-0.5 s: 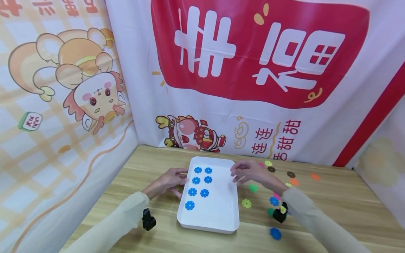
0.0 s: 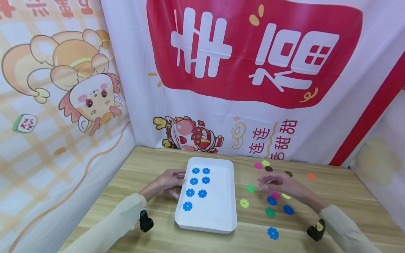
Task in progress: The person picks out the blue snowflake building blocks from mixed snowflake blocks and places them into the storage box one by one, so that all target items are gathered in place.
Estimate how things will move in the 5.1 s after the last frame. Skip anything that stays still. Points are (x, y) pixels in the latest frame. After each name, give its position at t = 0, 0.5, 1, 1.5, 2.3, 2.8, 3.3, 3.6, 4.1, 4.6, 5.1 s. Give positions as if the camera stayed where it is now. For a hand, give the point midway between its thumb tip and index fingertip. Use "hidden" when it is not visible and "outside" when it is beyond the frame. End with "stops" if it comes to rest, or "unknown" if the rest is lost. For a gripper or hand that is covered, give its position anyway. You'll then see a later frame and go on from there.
blue snowflake block: (272, 200) (272, 200) (272, 200) (264, 193) (215, 195) (204, 206) stops
right hand: (257, 183) (266, 199) (266, 199) (260, 190) (214, 191) (202, 201) (205, 198) (208, 195) (226, 194) (257, 214) (265, 231)

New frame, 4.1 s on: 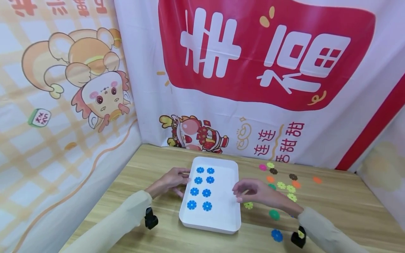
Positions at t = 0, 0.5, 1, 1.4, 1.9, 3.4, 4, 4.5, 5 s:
blue snowflake block: (277, 235) (277, 235) (277, 234) (278, 232) (260, 198) (220, 172) stops
right hand: (231, 194) (262, 215) (270, 232) (271, 233) (256, 195) (227, 162) (262, 177) (286, 204) (288, 210)

